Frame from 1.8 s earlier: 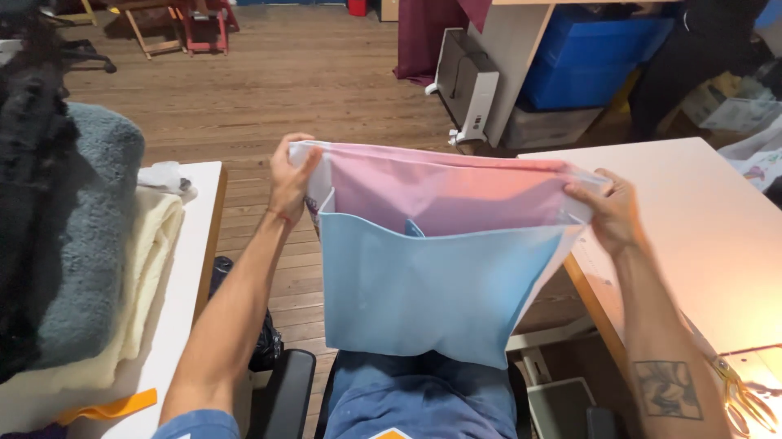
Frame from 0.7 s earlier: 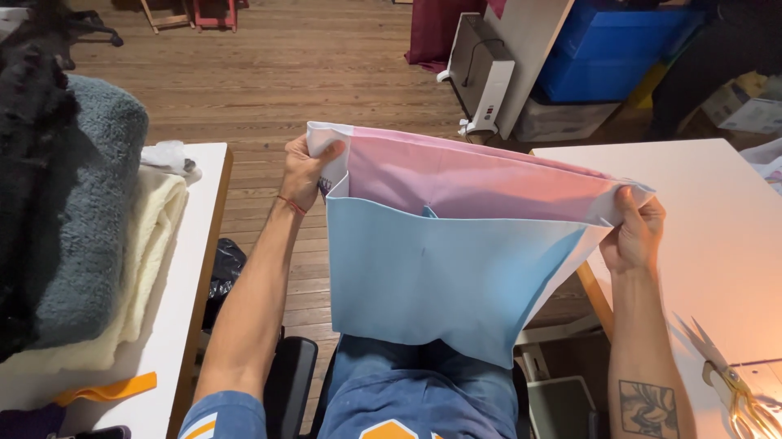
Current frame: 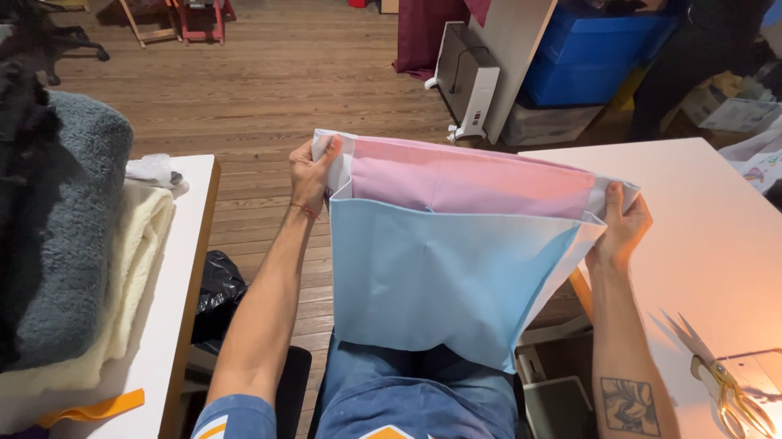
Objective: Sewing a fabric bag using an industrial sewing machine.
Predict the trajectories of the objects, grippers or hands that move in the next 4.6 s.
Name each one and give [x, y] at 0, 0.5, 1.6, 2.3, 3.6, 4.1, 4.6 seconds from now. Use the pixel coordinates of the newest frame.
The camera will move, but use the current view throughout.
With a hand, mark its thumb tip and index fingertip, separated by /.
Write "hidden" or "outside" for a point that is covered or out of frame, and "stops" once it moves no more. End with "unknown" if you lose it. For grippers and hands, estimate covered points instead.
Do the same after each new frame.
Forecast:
pink and light blue fabric bag: [450, 246] [444, 240] [448, 238] [462, 226] [463, 213] [557, 101] [755, 131]
left hand: [336, 139]/[340, 146] [331, 125]/[333, 133] [376, 135]/[377, 123] [395, 141]/[403, 125] [368, 147]/[379, 132] [425, 32]/[437, 29] [606, 4]/[617, 2]
right hand: [620, 183]/[609, 183] [620, 170]/[608, 180] [594, 164]/[591, 139] [594, 187]/[550, 168] [599, 167]/[575, 142] outside/[778, 53] outside

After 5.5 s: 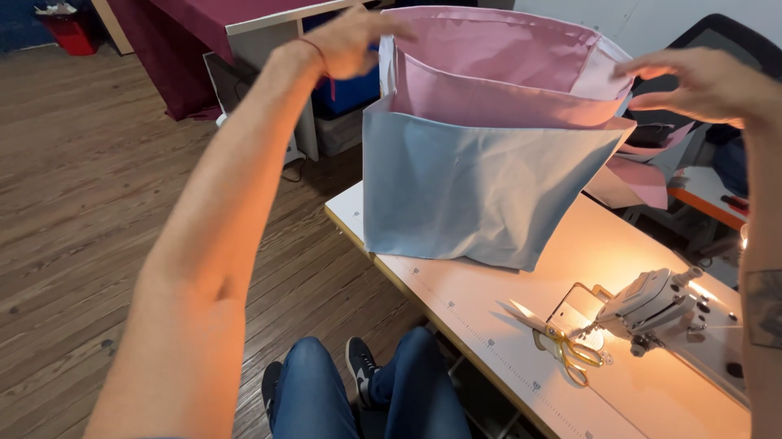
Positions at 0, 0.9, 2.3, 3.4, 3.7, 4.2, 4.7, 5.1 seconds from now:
pink and light blue fabric bag: [489, 140] [495, 147] [513, 159] [485, 183] [468, 196] [479, 179] [473, 177] [482, 161]
left hand: [371, 54]/[404, 34] [369, 42]/[373, 42] [408, 167]/[405, 117] [418, 304]/[428, 295] [402, 313]/[402, 312] [432, 239]/[418, 225] [386, 131]/[382, 86] [419, 111]/[418, 95]
right hand: [648, 101]/[630, 67] [611, 136]/[630, 114] [555, 114]/[555, 101] [505, 149]/[512, 128] [501, 157]/[506, 134] [502, 150]/[503, 124] [546, 195]/[551, 179] [607, 131]/[608, 124]

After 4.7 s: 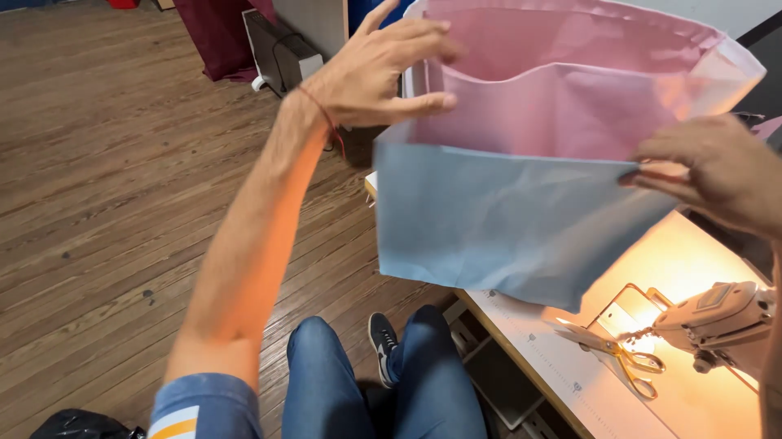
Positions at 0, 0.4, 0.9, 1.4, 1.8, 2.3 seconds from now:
pink and light blue fabric bag: [538, 156] [549, 137] [593, 165] [583, 153] [551, 140] [543, 105]
left hand: [447, 100]/[448, 45] [485, 76]/[486, 56] [599, 144]/[634, 81] [504, 91]/[492, 72] [654, 143]/[652, 105] [473, 50]/[466, 14]
right hand: [627, 182]/[636, 163] [707, 105]/[710, 96] [675, 123]/[679, 88] [677, 101]/[695, 90] [729, 58]/[717, 40] [692, 124]/[765, 89]

